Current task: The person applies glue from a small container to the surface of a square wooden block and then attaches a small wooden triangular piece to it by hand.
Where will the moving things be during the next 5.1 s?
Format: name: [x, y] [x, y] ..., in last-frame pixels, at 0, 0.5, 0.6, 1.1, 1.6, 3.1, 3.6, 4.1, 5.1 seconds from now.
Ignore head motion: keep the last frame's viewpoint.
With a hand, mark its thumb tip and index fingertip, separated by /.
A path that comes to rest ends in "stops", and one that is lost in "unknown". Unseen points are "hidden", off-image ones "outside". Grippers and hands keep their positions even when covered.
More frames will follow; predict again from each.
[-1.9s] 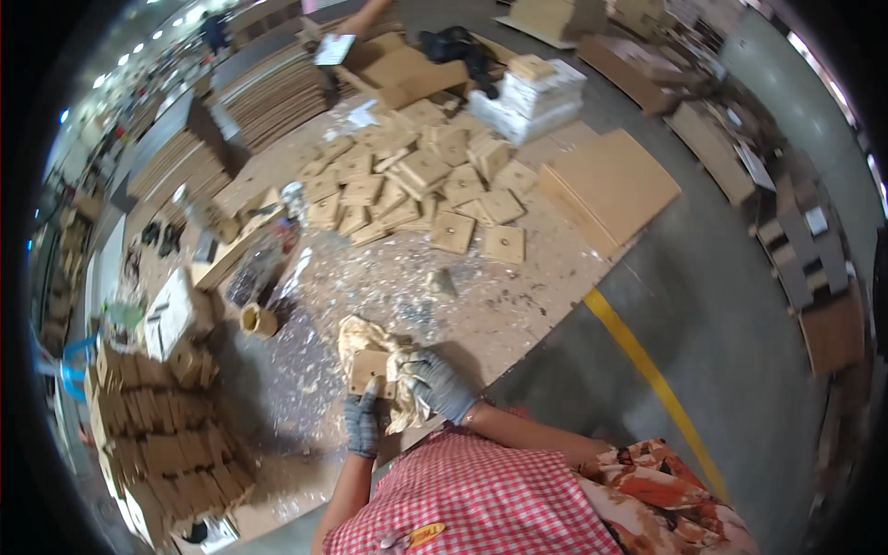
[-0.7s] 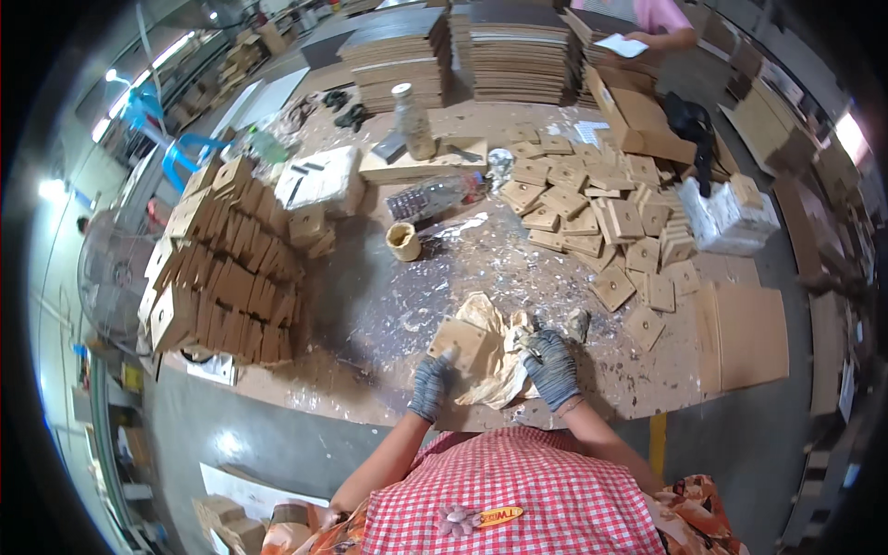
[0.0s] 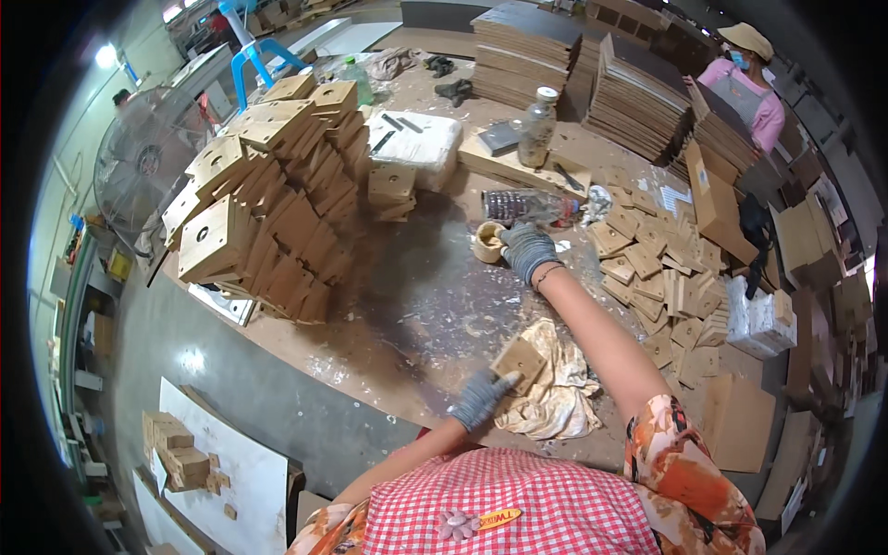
square wooden block with holes: [519, 364] [533, 364] [534, 363] [524, 347] [519, 351] [530, 352] [511, 360] [487, 350] [523, 344]
small wooden applicator stick: [499, 241] [506, 237] [509, 232] [512, 226] [511, 233] [522, 230] [515, 261] [569, 351] [587, 349]
left hand: [516, 372]/[516, 380] [532, 376]/[525, 379] [534, 372]/[527, 373] [525, 360]/[518, 355] [527, 363]/[513, 367] [534, 366]/[520, 370] [515, 369]/[509, 376] [488, 364]/[487, 363] [523, 360]/[510, 340]
right hand: [511, 245]/[507, 233] [506, 239]/[510, 236] [507, 232]/[511, 231] [511, 224]/[516, 222] [526, 235]/[519, 232] [533, 232]/[525, 222] [539, 263]/[531, 263] [584, 353]/[566, 351] [602, 362]/[605, 349]

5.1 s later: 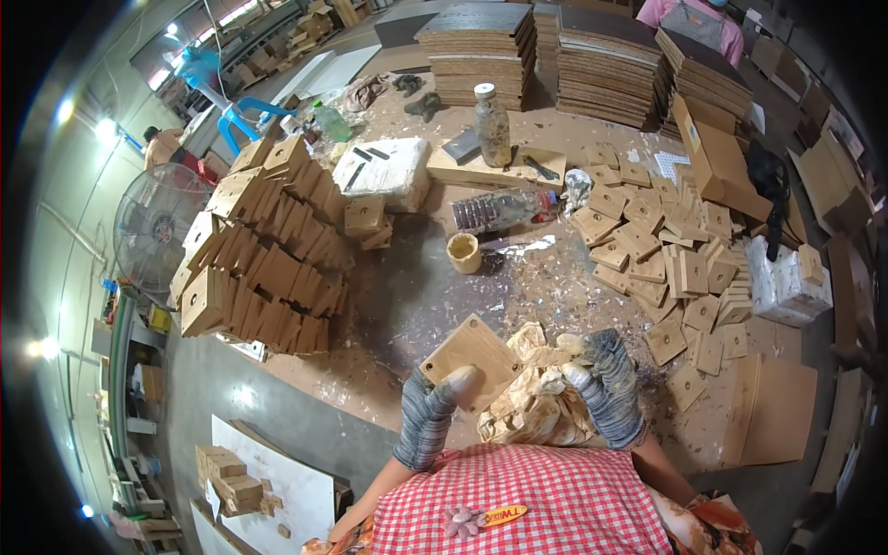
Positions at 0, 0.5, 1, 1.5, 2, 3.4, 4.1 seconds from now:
square wooden block with holes: [472, 361] [473, 364] [477, 365] [472, 363] [475, 363] [487, 384] [498, 393]
small wooden applicator stick: [552, 357] [546, 372] [549, 374] [547, 374] [550, 380] [568, 353] [566, 355]
left hand: [466, 378]/[464, 357] [462, 372]/[471, 359] [463, 373]/[474, 361] [462, 371]/[471, 355] [462, 371]/[466, 352] [477, 386]/[482, 369] [489, 397]/[495, 373]
right hand: [569, 371]/[574, 355] [566, 382]/[564, 369] [571, 390]/[568, 377] [574, 386]/[572, 376] [573, 386]/[572, 383] [584, 363]/[586, 352] [578, 365]/[586, 357]

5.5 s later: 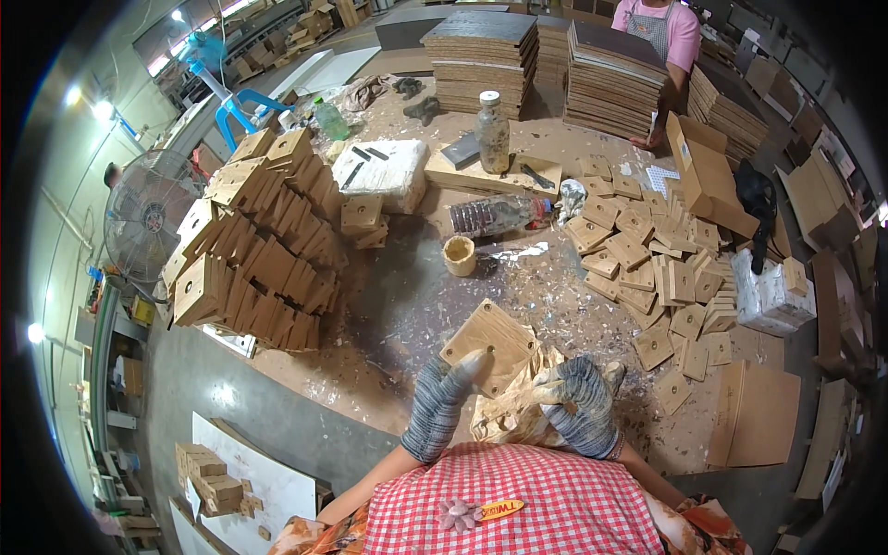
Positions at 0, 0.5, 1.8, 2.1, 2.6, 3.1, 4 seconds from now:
square wooden block with holes: [488, 347] [491, 347] [489, 364] [476, 365] [458, 373] [455, 366] [486, 360]
stained cream rag: [518, 402] [518, 402] [518, 402] [518, 402] [518, 402] [518, 402] [525, 377]
small wooden applicator stick: [523, 398] [521, 399] [585, 357] [587, 356] [474, 259] [495, 246] [494, 247]
left hand: [473, 356]/[485, 355] [479, 362]/[483, 352] [479, 391]/[495, 394] [475, 379]/[473, 357] [439, 369]/[444, 371] [432, 364]/[440, 360] [478, 371]/[475, 350]
right hand: [547, 402]/[541, 391] [543, 410]/[544, 396] [598, 364]/[603, 353] [593, 350]/[595, 340] [494, 262]/[491, 254] [496, 244]/[503, 220] [539, 364]/[542, 351]

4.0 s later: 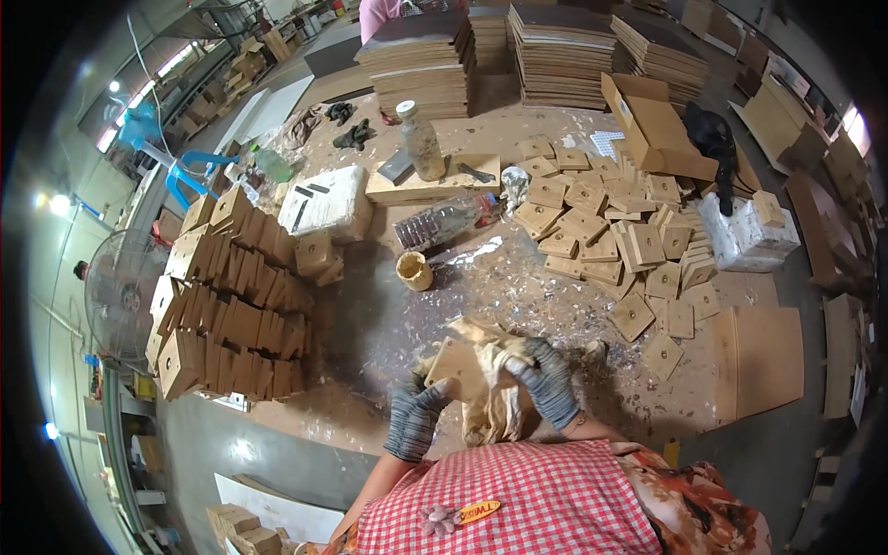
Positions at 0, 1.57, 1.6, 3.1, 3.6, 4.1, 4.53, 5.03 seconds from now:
square wooden block with holes: [457, 370] [463, 387] [462, 387] [481, 398] [484, 400] [480, 389] [487, 394] [478, 393]
stained cream rag: [494, 382] [496, 370] [497, 370] [481, 364] [482, 367] [483, 364] [488, 364] [506, 364]
left hand: [449, 384]/[445, 362] [458, 392]/[461, 373] [459, 392]/[462, 373] [481, 409]/[478, 392] [482, 408]/[473, 382] [478, 400]/[471, 378] [485, 405]/[477, 383] [473, 396]/[468, 381]
right hand: [510, 363]/[511, 349] [521, 354]/[511, 347] [521, 355]/[512, 347] [487, 375]/[479, 357] [485, 377]/[477, 365] [497, 371]/[484, 359] [497, 379]/[491, 369] [532, 341]/[525, 338]

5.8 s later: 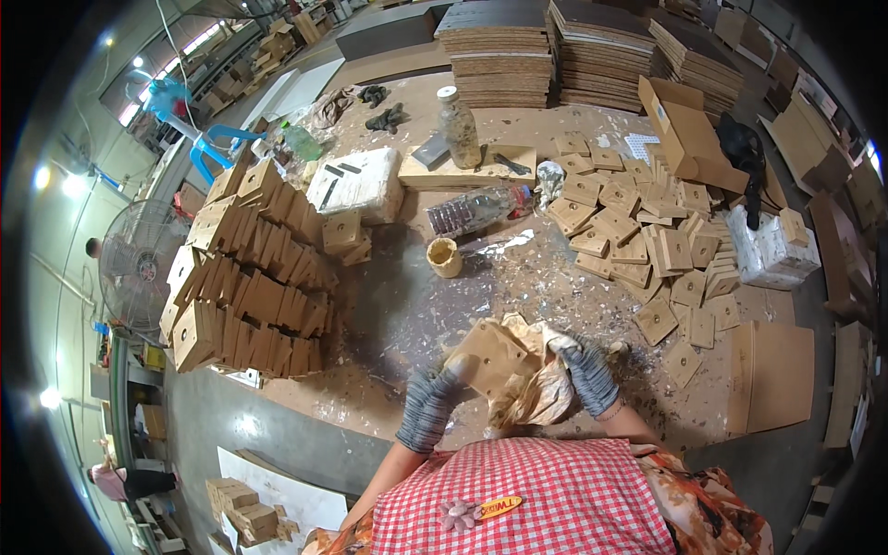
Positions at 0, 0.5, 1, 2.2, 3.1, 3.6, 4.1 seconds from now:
square wooden block with holes: [487, 358] [487, 369] [478, 350] [502, 362] [490, 346] [481, 357] [470, 350]
stained cream rag: [534, 372] [521, 379] [510, 377] [534, 381] [525, 384] [529, 377] [507, 364]
left hand: [464, 364]/[472, 354] [471, 374]/[476, 363] [466, 374]/[466, 358] [492, 397]/[492, 364] [483, 380]/[484, 351] [475, 368]/[486, 360] [476, 369]/[474, 352]
right hand: [553, 346]/[544, 339] [531, 360]/[515, 358] [509, 383]/[517, 346] [557, 374]/[565, 334] [556, 401]/[554, 377] [554, 373]/[566, 349] [501, 383]/[508, 356]

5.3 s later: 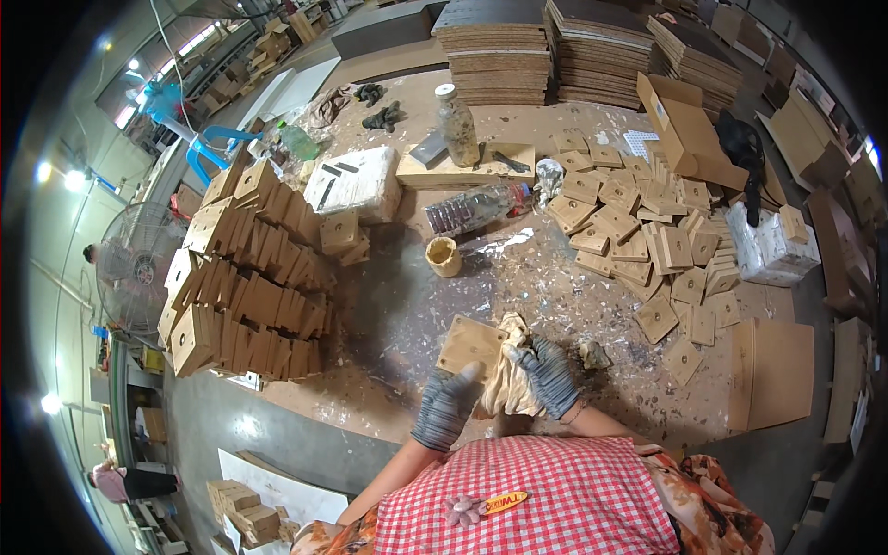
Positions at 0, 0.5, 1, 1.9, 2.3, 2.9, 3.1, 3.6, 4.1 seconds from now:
square wooden block with holes: [470, 348] [478, 351] [478, 359] [473, 352] [476, 359] [483, 374] [485, 377] stops
stained cream rag: [511, 369] [514, 370] [524, 371] [515, 372] [515, 373] [508, 365] [513, 366] [531, 369] [526, 379]
left hand: [476, 369]/[472, 348] [487, 376]/[485, 355] [478, 379]/[479, 355] [475, 371]/[471, 347] [482, 377]/[478, 351] [485, 392]/[475, 375] [489, 394]/[482, 379] [482, 383]/[475, 363] [467, 370]/[474, 364]
right hand: [513, 352]/[513, 349] [505, 373]/[514, 338] [530, 353]/[526, 349] [516, 369]/[523, 325] [511, 369]/[511, 353] [506, 371]/[502, 341] [494, 380]/[491, 350] [532, 350]/[528, 346] [523, 368]/[530, 376]

